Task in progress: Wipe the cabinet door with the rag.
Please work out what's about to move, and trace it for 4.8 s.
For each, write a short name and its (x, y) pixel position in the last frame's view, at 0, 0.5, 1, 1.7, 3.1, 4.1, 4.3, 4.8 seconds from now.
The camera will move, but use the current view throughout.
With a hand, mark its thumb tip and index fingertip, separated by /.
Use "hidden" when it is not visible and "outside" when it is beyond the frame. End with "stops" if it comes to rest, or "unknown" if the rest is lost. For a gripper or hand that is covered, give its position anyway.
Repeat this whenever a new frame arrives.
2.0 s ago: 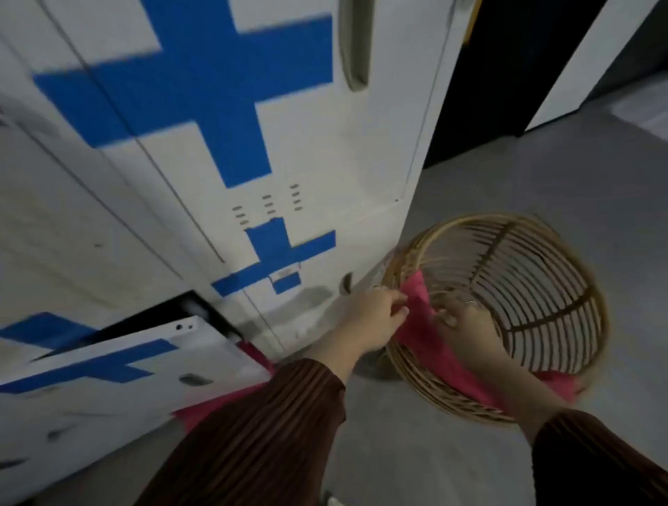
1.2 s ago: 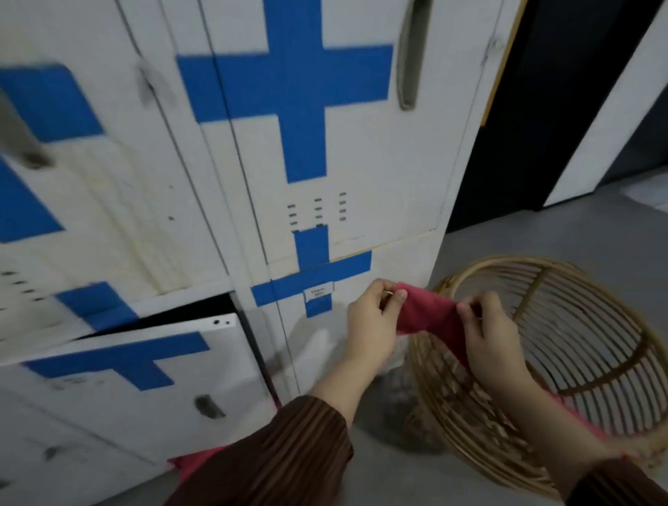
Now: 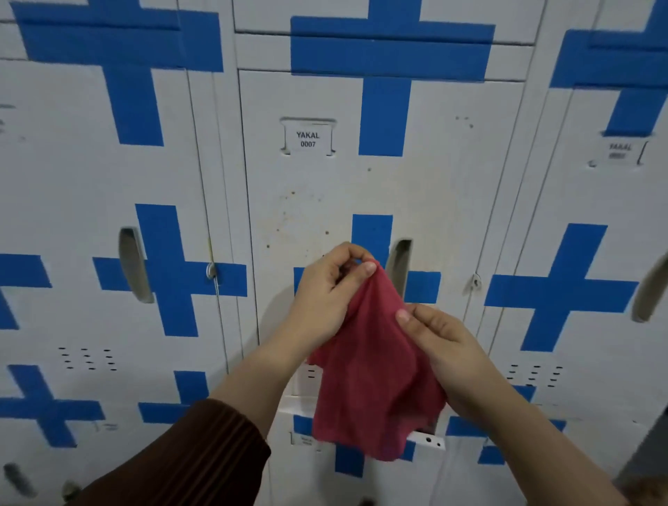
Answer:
pink cloth rag: (371, 370) (439, 308) (416, 262) (397, 256) (382, 269) (317, 275) (323, 268) (305, 290)
left hand: (374, 262)/(380, 267) (296, 171)/(306, 168) (256, 152)/(234, 102) (255, 152)/(235, 104) (247, 146)/(226, 92) (237, 150)/(226, 95) stops
right hand: (397, 316)/(377, 322) (461, 184)/(444, 186) (409, 173)/(438, 139) (380, 188)/(406, 142) (354, 192)/(423, 143) (276, 217)/(333, 157) (279, 196)/(353, 147) (263, 236)/(320, 180)

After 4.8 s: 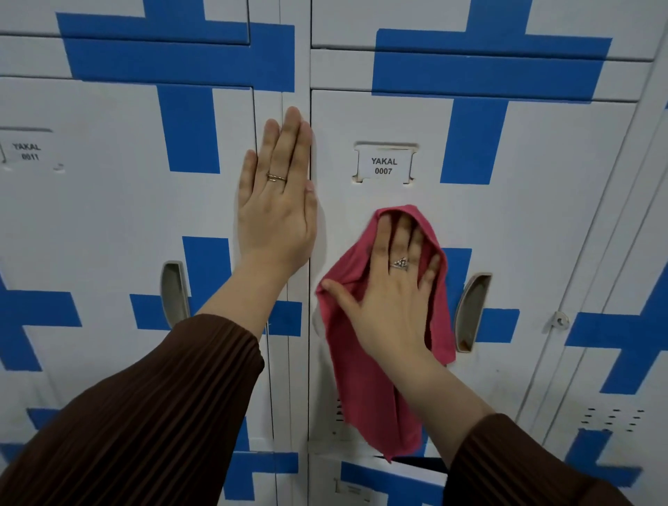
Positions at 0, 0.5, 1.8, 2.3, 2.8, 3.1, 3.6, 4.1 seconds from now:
pink cloth rag: (376, 334) (437, 344) (385, 353) (389, 323) (369, 349) (444, 338) (475, 354) (474, 386)
right hand: (323, 271)/(392, 210) (385, 274)/(465, 215) (332, 300)/(403, 236) (333, 250)/(420, 192) (304, 300)/(362, 233) (416, 245)/(514, 216) (435, 282)/(528, 231) (443, 315)/(533, 277)

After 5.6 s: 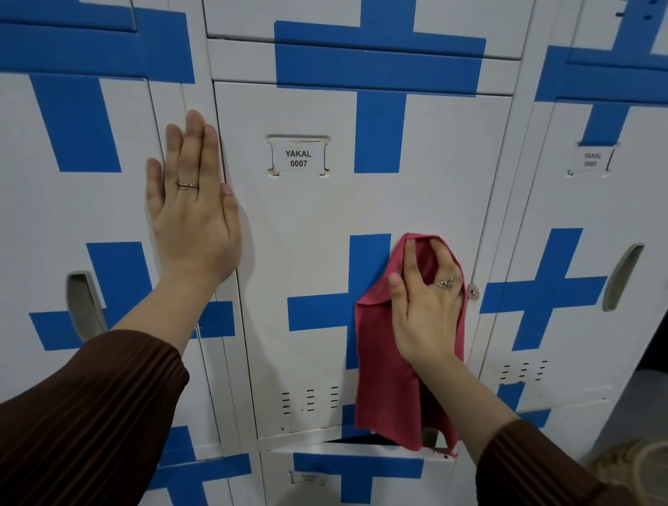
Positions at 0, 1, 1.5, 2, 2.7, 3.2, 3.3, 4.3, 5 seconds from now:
pink cloth rag: (399, 346) (393, 348) (397, 350) (408, 330) (415, 364) (401, 377) (399, 363) (379, 394) (316, 381)
right hand: (392, 271)/(407, 242) (398, 260)/(405, 248) (391, 269)/(393, 255) (417, 233)/(442, 209) (407, 299)/(413, 276) (406, 297)/(408, 280) (408, 280)/(412, 258) (391, 346)/(397, 333) (311, 330)/(315, 320)

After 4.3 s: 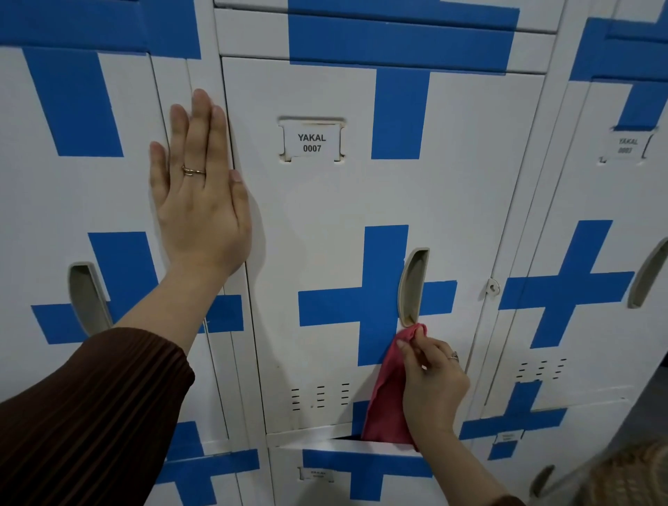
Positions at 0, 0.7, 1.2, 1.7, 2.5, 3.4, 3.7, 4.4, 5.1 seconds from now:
pink cloth rag: (392, 391) (328, 378) (337, 305) (278, 436) (290, 420) (292, 446) (293, 411) (307, 455) (351, 463)
right hand: (405, 342)/(411, 328) (323, 325)/(326, 314) (363, 162)/(366, 151) (278, 387)/(268, 353) (268, 355)/(287, 331) (285, 386)/(291, 367) (268, 352)/(284, 322) (299, 406)/(305, 397) (342, 409)/(350, 411)

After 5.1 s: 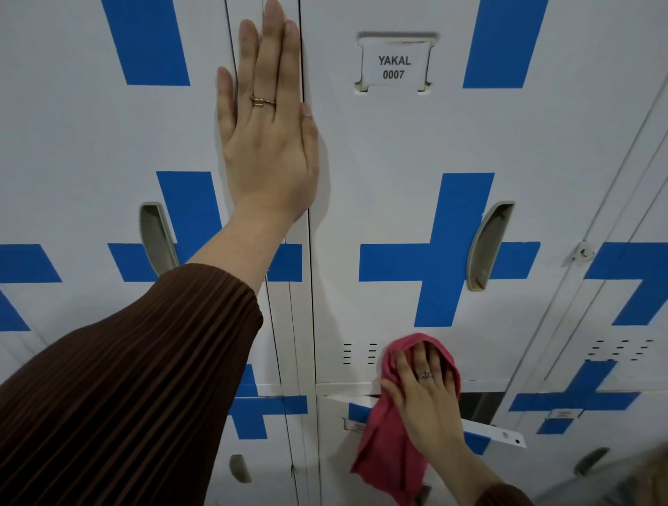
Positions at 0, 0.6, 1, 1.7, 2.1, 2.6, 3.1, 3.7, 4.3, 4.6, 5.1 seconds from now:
pink cloth rag: (399, 419) (384, 416) (382, 405) (391, 410) (493, 416) (410, 397) (506, 324) (489, 292) (435, 250) (462, 263) (486, 213)
right hand: (392, 368)/(398, 371) (371, 376)/(377, 354) (336, 395)/(352, 347) (377, 428)/(373, 367) (468, 367)/(495, 353) (385, 366)/(388, 342) (452, 263)/(513, 230) (453, 198)/(536, 157) (386, 173)/(448, 90) (387, 198)/(437, 120) (437, 104)/(525, 11)

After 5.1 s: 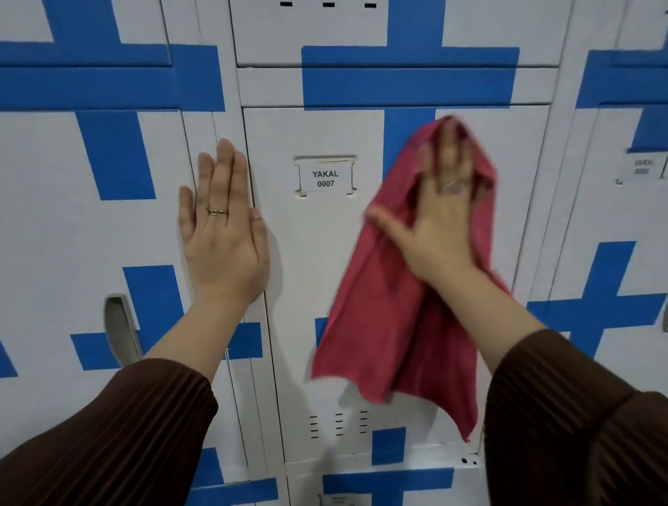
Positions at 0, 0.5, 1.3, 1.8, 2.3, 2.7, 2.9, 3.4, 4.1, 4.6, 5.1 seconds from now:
pink cloth rag: (417, 287) (463, 325) (410, 415) (418, 390) (413, 391) (408, 409) (406, 404) (405, 417) (414, 397) (406, 398) (407, 425)
right hand: (365, 202)/(423, 135) (410, 252)/(470, 223) (423, 325)/(419, 340) (419, 281)/(418, 285) (410, 279)/(418, 291) (401, 302)/(409, 311) (408, 300)/(412, 314) (410, 311)/(408, 321) (429, 280)/(416, 303) (418, 295)/(413, 297) (412, 325)/(409, 328)

